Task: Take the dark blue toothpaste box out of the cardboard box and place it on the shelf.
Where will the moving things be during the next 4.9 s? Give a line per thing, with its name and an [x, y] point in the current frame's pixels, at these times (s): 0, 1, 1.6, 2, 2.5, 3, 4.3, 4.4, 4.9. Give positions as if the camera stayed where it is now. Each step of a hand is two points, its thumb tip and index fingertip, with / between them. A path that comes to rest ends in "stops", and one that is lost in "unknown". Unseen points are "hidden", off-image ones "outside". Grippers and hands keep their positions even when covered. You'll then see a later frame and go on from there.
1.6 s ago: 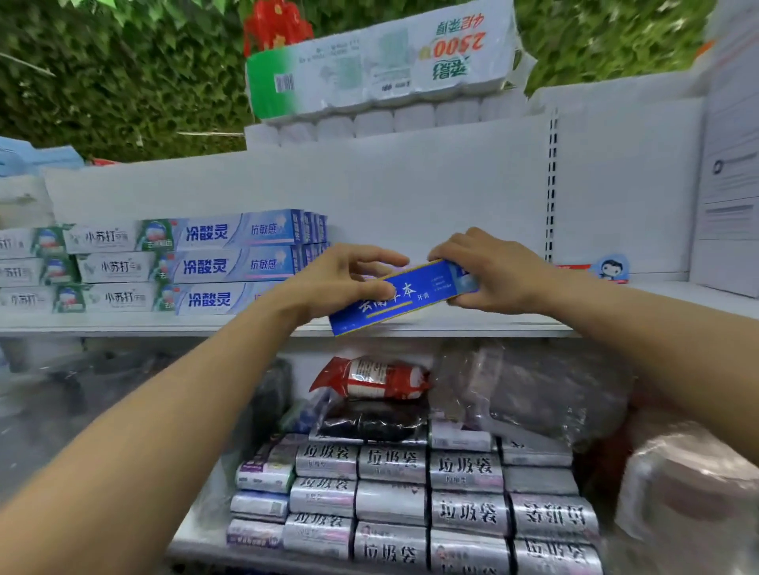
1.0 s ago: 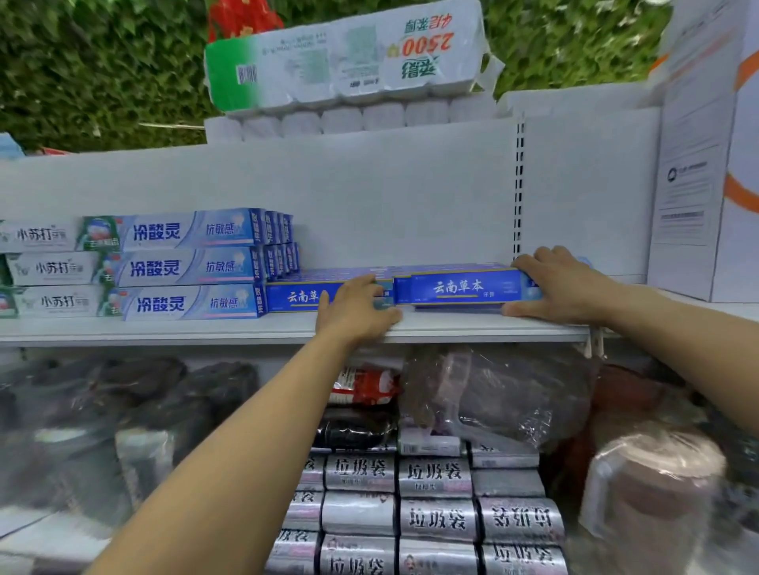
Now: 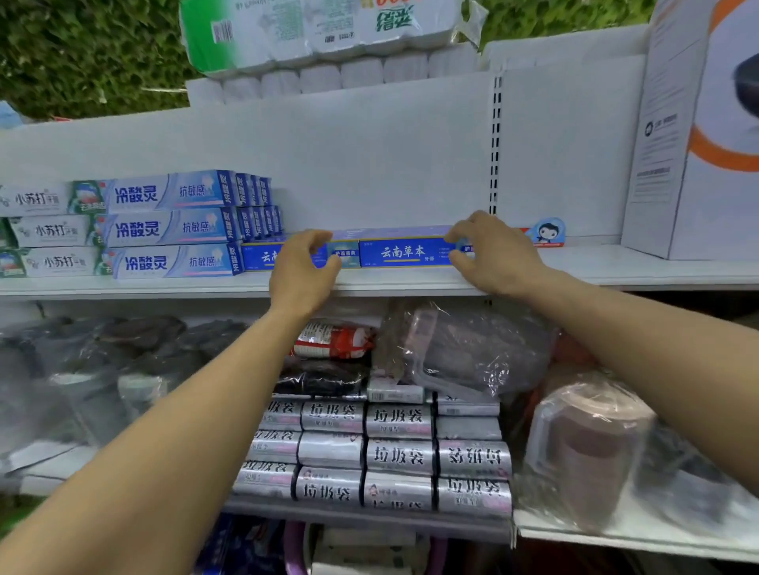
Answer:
dark blue toothpaste box: hidden outside outside outside outside [401, 559] [259, 364] [272, 342] [341, 219]
dark blue toothpaste box: hidden outside outside outside outside outside [151, 435] [156, 402] [198, 272]
left hand: [338, 254]/[331, 233] outside outside outside outside outside [141, 395]/[164, 391] [152, 357]/[173, 355] [179, 269]/[192, 248]
right hand: [453, 247]/[447, 230] outside outside outside outside outside [325, 353]/[336, 336] [343, 355]/[346, 336] [389, 223]/[396, 222]

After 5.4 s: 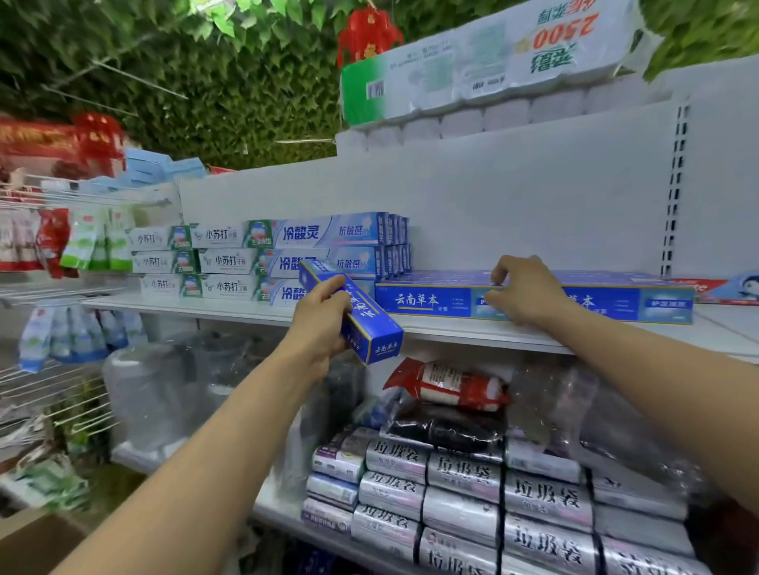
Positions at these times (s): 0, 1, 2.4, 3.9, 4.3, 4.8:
dark blue toothpaste box: [352, 312] [544, 276] [599, 307] hidden hidden hidden
left hand: [345, 304]/[348, 278] [473, 273]/[461, 236] [522, 308]/[508, 282] outside outside outside
right hand: [492, 295]/[495, 284] [587, 296]/[576, 249] [653, 303]/[653, 269] outside outside outside

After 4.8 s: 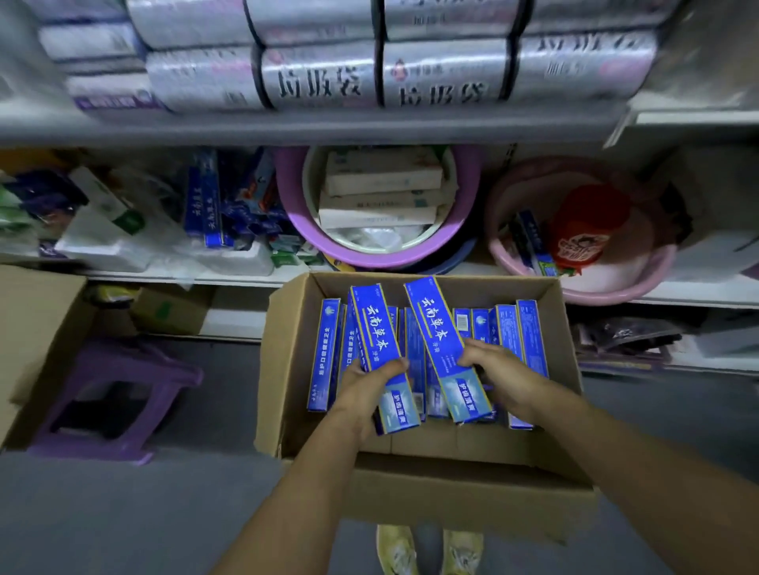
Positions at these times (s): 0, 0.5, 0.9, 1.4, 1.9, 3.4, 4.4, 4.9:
dark blue toothpaste box: [448, 347] [400, 262] outside hidden hidden hidden hidden hidden
dark blue toothpaste box: [384, 356] [311, 268] outside hidden hidden hidden hidden hidden
left hand: [413, 365]/[397, 364] [381, 260]/[386, 261] outside unknown
right hand: [455, 363]/[439, 352] [384, 254]/[394, 277] outside unknown

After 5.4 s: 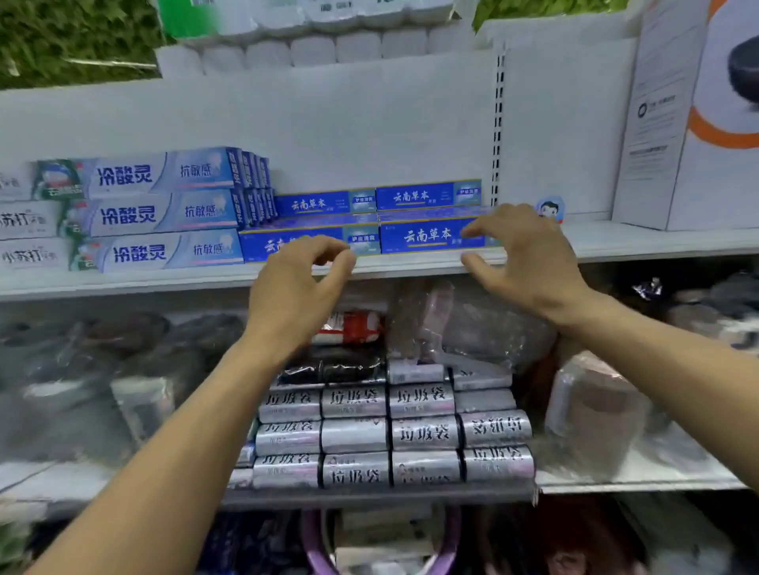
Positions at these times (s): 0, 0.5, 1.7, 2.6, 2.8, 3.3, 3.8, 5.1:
dark blue toothpaste box: hidden outside outside outside outside outside outside [297, 178]
dark blue toothpaste box: hidden outside outside outside outside outside outside [242, 246]
left hand: [351, 253]/[353, 256] [392, 511]/[395, 507] outside outside outside outside outside/[394, 562] [247, 226]/[222, 207]
right hand: [463, 253]/[465, 238] [495, 494]/[483, 472] outside outside outside outside outside [344, 207]/[338, 182]

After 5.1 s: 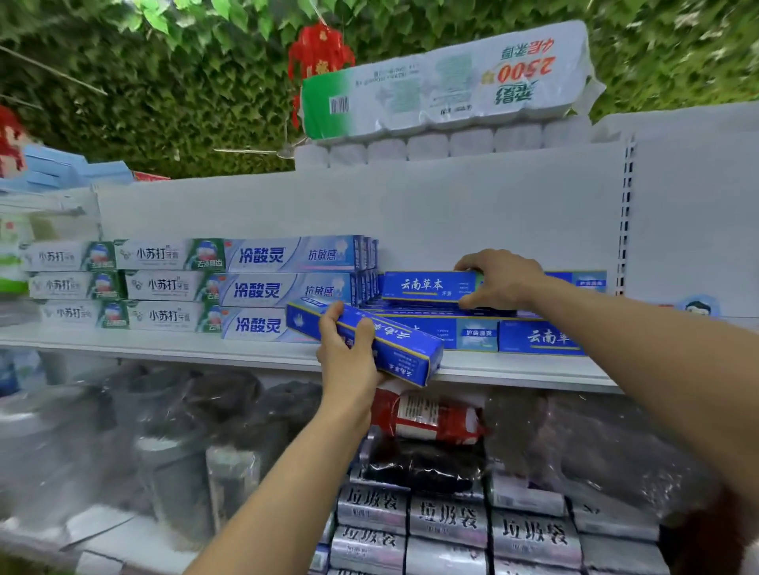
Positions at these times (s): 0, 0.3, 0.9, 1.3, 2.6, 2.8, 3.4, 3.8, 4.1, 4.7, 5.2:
dark blue toothpaste box: [445, 286] [441, 286] [508, 303] [508, 303] [444, 283] [444, 284] [432, 286] stops
dark blue toothpaste box: [365, 340] [373, 325] [437, 327] [507, 287] [559, 285] [557, 286] [571, 293] stops
left hand: [368, 316]/[346, 295] [376, 307]/[340, 287] [425, 315]/[412, 280] [464, 286]/[487, 300] [458, 296]/[440, 278] [458, 296]/[440, 279] [469, 285]/[458, 274] [506, 350]/[501, 331] [553, 513]/[544, 499] outside outside
right hand: [460, 300]/[453, 272] [469, 290]/[442, 271] [438, 254]/[432, 235] [548, 245]/[552, 238] [603, 284]/[607, 271] [604, 285]/[607, 269] [616, 288]/[613, 267] [644, 355]/[631, 329] [662, 545]/[641, 499] outside outside

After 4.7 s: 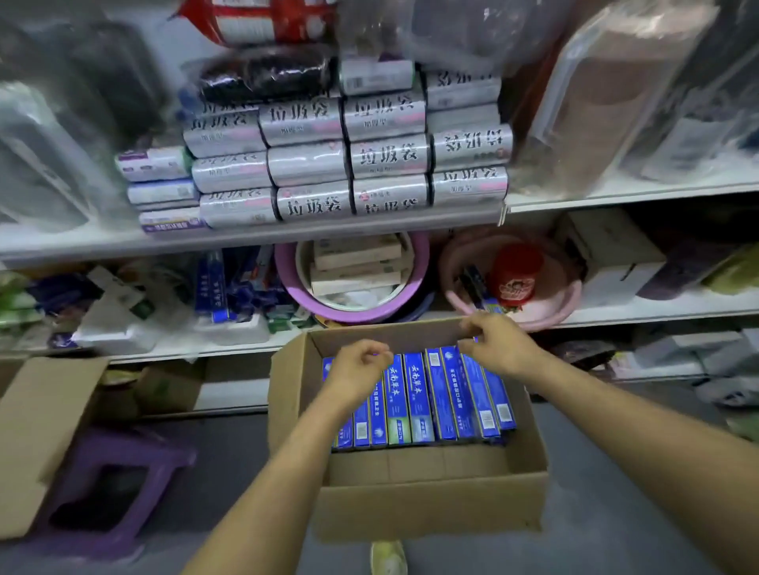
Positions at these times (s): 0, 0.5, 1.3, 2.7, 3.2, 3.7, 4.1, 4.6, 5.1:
dark blue toothpaste box: [496, 385] [496, 385] [481, 387] [342, 110] outside outside outside outside hidden
dark blue toothpaste box: hidden hidden [443, 391] [288, 192] outside outside outside outside outside
left hand: [389, 356]/[392, 355] [452, 395]/[455, 396] [459, 397]/[453, 396] [287, 152]/[299, 158] outside outside outside outside outside
right hand: [462, 346]/[465, 340] [472, 395]/[489, 392] [460, 404]/[481, 389] [415, 180]/[387, 101] outside outside outside outside outside

